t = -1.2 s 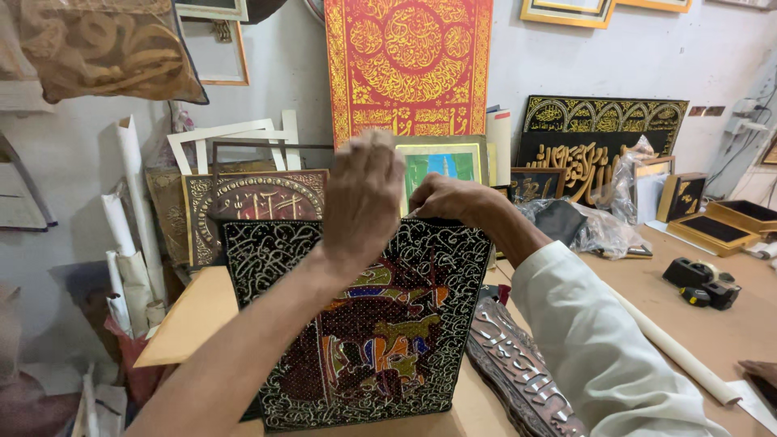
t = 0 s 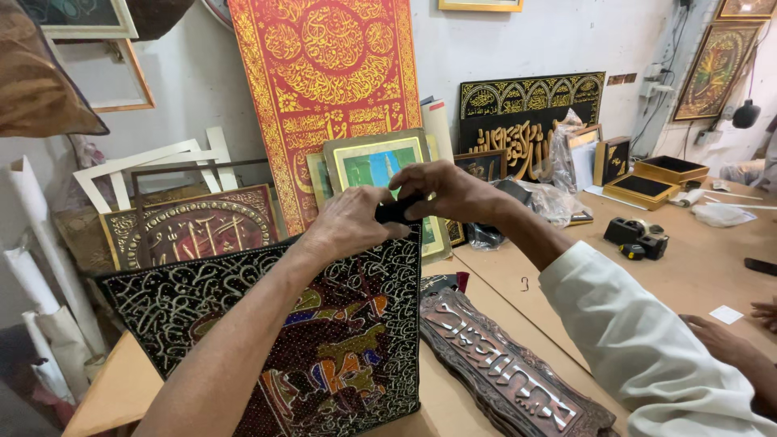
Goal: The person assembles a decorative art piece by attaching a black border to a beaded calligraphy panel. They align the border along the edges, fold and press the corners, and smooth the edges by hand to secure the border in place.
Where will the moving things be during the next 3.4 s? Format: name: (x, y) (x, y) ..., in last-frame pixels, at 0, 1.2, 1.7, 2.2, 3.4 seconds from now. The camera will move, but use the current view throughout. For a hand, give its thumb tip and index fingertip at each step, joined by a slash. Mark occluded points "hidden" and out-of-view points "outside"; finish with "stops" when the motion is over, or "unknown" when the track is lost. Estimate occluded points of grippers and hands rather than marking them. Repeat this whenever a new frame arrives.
black beaded calligraphy panel: (297, 334) (376, 315) (295, 320) (296, 325) (294, 319)
right hand: (407, 214)/(388, 187) (399, 230)/(385, 215) (410, 219)/(408, 202) (419, 222)/(408, 207) (427, 211)/(427, 221)

